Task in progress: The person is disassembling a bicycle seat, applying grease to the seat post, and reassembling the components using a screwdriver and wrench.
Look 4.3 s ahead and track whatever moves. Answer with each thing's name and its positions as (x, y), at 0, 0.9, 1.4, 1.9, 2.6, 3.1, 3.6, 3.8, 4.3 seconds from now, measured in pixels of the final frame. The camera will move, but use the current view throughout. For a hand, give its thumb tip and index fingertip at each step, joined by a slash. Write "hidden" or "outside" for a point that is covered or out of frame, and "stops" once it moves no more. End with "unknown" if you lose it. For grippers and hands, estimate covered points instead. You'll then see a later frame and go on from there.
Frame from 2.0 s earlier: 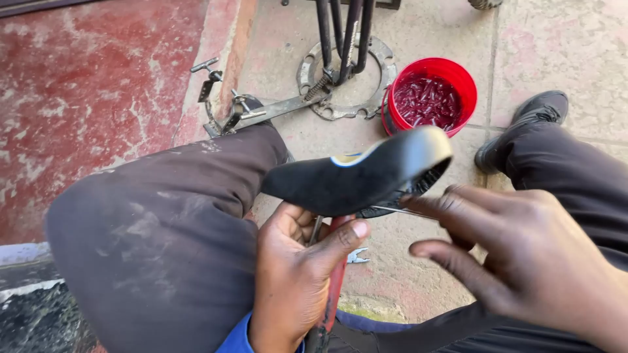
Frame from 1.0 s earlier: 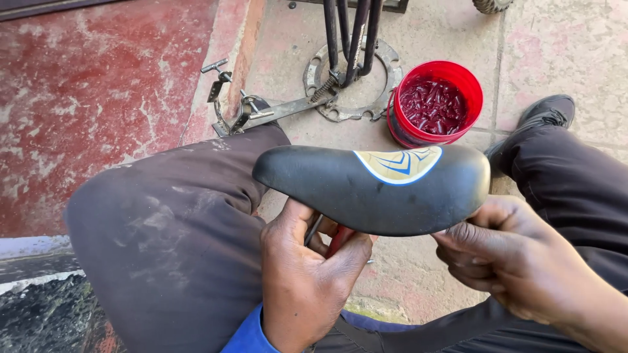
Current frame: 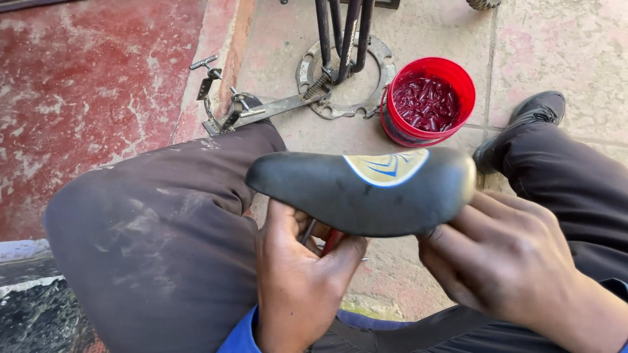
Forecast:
black bicycle seat with red post: (360, 196) (350, 190) (349, 178) (357, 177) (357, 191) (367, 203) (358, 195) (366, 202) (363, 192)
black-handled screwdriver: hidden hidden (417, 211) (396, 210) (439, 231) hidden hidden hidden (420, 222)
offset ring wrench: (307, 232) (304, 231) (312, 227) (322, 227) (313, 234) (317, 236) (317, 235) (319, 240) (324, 231)
left hand: (362, 240)/(331, 199) (357, 233)/(337, 207) (354, 228)/(336, 196) (356, 234)/(347, 200) (365, 240)/(342, 202) (367, 247)/(350, 229) (367, 239)/(349, 209) (374, 245)/(356, 230) (374, 235)/(353, 205)
right hand: (432, 237)/(432, 236) (436, 222)/(415, 212) (460, 229)/(424, 200) (445, 234)/(405, 199) (445, 229)/(401, 210) (430, 240)/(459, 268) (437, 234)/(398, 210) (439, 255)/(417, 236) (436, 238)/(419, 224)

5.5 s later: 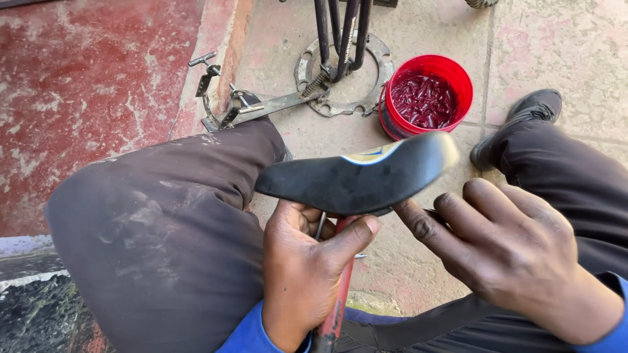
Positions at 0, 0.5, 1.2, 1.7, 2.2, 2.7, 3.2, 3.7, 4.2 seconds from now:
black bicycle seat with red post: (356, 183) (350, 170) (360, 175) (352, 175) (349, 168) (393, 129) (390, 148) (384, 154) (384, 161)
black-handled screwdriver: (433, 216) (463, 212) (426, 258) (411, 258) (415, 241) (433, 193) (457, 229) (453, 245) (458, 265)
offset ring wrench: (321, 226) (320, 220) (345, 212) (327, 232) (338, 212) (329, 212) (316, 233) stops
left hand: (367, 227)/(347, 195) (351, 219)/(348, 194) (354, 228)/(357, 197) (344, 219)/(342, 205) (350, 221)/(335, 198) (334, 229)/(349, 208) (359, 228)/(342, 181) (359, 225)/(351, 209) (358, 225)/(354, 221)
right hand: (441, 220)/(401, 190) (432, 227)/(430, 194) (389, 279)/(375, 282) (380, 272)/(378, 276) (390, 251)/(385, 257) (424, 221)/(416, 229) (448, 258)/(423, 258) (440, 272)/(418, 271) (435, 289)/(424, 286)

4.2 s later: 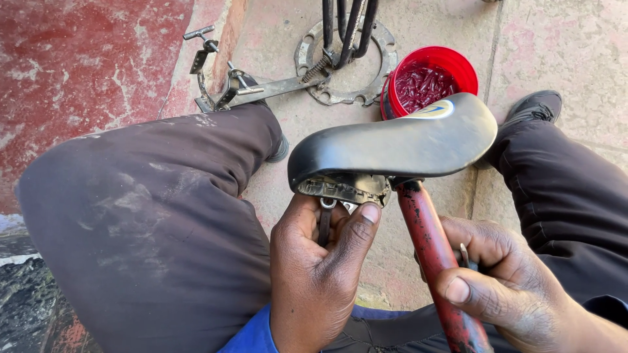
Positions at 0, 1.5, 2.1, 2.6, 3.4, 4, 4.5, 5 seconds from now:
black bicycle seat with red post: (397, 149) (413, 181) (394, 199) (371, 171) (436, 114) (499, 157) (474, 161) (440, 127)
black-handled screwdriver: (466, 259) (404, 286) (492, 274) (475, 253) (487, 181) (510, 241) (479, 240) (460, 239)
offset ring wrench: (325, 224) hidden hidden hidden (383, 194) (363, 238) (357, 242) (387, 185)
left hand: (370, 213)/(364, 209) (306, 179)/(360, 179) (370, 334)/(381, 186) (333, 225)/(361, 160) (385, 214)/(381, 199) (395, 229)/(399, 211) (391, 227)/(393, 209) (385, 203)/(388, 187)
right hand: (442, 282)/(428, 280) (433, 274)/(452, 277) (437, 312)/(407, 276) (409, 278)/(424, 264) (482, 192)/(415, 232) (507, 248)/(423, 271) (492, 261)/(421, 256) (426, 253)/(422, 248)

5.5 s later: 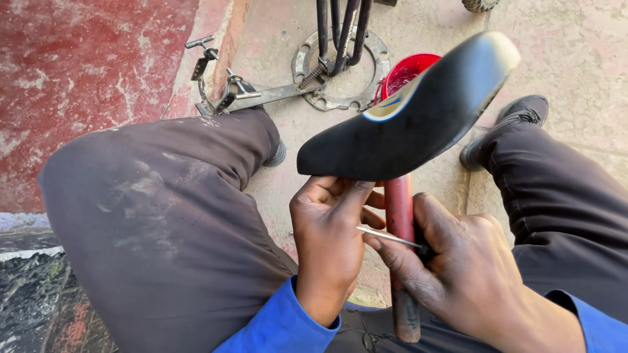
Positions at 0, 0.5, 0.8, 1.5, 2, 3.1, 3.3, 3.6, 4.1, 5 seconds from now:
black bicycle seat with red post: (407, 127) (418, 134) (417, 135) (416, 126) (399, 135) (387, 143) (392, 147) (388, 142) (387, 160) (381, 163)
black-handled screwdriver: (412, 244) (410, 241) (413, 238) (413, 252) (479, 193) (419, 198) (421, 203) (422, 199) (426, 205) hidden
offset ring wrench: (376, 207) (373, 228) (378, 232) (370, 204) (335, 209) hidden hidden hidden hidden hidden
left hand: (369, 179)/(377, 177) (380, 187)/(381, 182) (380, 188)/(386, 186) (406, 211)/(404, 179) (369, 205)/(371, 182) (372, 198)/(362, 175) (378, 198)/(367, 180) (369, 195)/(362, 176) (384, 198)/(364, 172) (359, 191)/(356, 173)
right hand: (378, 247)/(415, 248) (382, 242)/(415, 239) (391, 238)/(419, 236) (379, 260)/(417, 243) (468, 203)/(474, 182) (444, 211)/(438, 201) (449, 214)/(434, 204) (451, 221)/(437, 198) (451, 229)/(436, 201) (421, 224)/(411, 250)

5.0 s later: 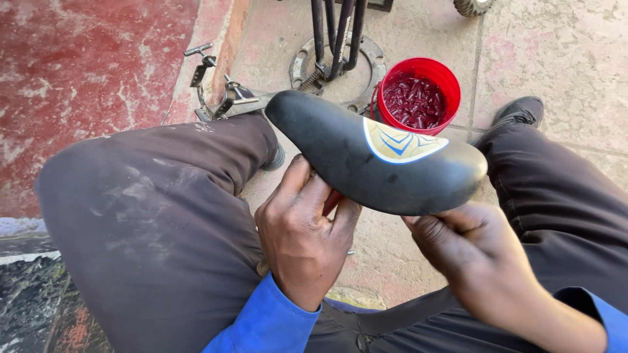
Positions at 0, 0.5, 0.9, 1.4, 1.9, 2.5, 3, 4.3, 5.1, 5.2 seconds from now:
black bicycle seat with red post: (373, 162) (374, 154) (384, 160) (375, 154) (374, 154) (367, 148) (359, 148) (370, 153) (378, 155) (379, 156)
black-handled screwdriver: hidden hidden hidden (424, 201) (422, 200) (419, 198) hidden (418, 201) (398, 189) (399, 189)
left hand: (352, 190)/(348, 172) (361, 188)/(353, 173) (363, 189)/(355, 186) (361, 188)/(353, 180) (362, 187)/(354, 182) (361, 180)/(353, 171) (353, 180)/(345, 183) (361, 185)/(357, 179) (366, 190)/(361, 185) (369, 192)/(363, 187)
right hand: (415, 223)/(406, 249) (422, 203)/(418, 188) (425, 216)/(416, 223) (428, 218)/(422, 211) (425, 218)/(408, 205) (419, 208)/(413, 193) (407, 207)/(381, 167) (418, 217)/(390, 178) (411, 193)/(395, 200) (410, 194)/(394, 200)

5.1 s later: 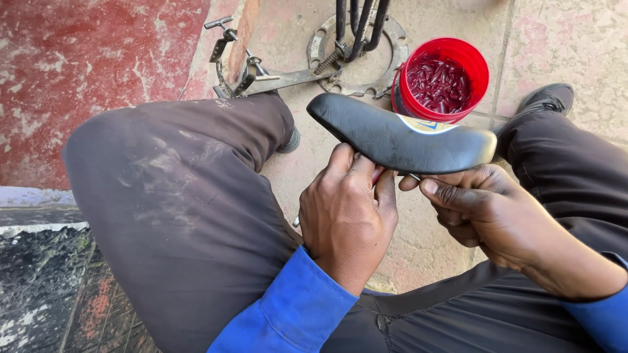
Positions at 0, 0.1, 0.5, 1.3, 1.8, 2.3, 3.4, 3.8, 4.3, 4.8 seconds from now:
black bicycle seat with red post: (400, 140) (401, 141) (381, 119) (369, 129) (348, 137) (352, 131) (336, 132) (342, 130) (344, 128) (346, 123)
black-handled screwdriver: (417, 177) (418, 178) (501, 174) (443, 210) (399, 215) (431, 203) (462, 203) (481, 208) (472, 199) (439, 203)
offset ring wrench: (297, 221) (299, 217) (328, 216) (407, 212) (387, 201) (404, 197) (406, 174) (407, 175) (400, 167) (392, 176)
left hand: (385, 176)/(381, 171) (388, 178)/(382, 173) (363, 161)/(360, 147) (356, 161)/(418, 148) (341, 166)/(389, 160) (356, 158)/(371, 179) (324, 153)/(352, 159) (323, 150)/(357, 163) (325, 153)/(361, 157) (345, 154)/(363, 156)
right hand: (430, 181)/(412, 189) (429, 183)/(412, 189) (464, 172)/(468, 169) (410, 214)/(408, 212) (391, 226)/(397, 251) (423, 220)/(403, 256) (434, 212)/(416, 175) (446, 202)/(425, 179) (436, 196)/(408, 169) (413, 209)/(393, 176)

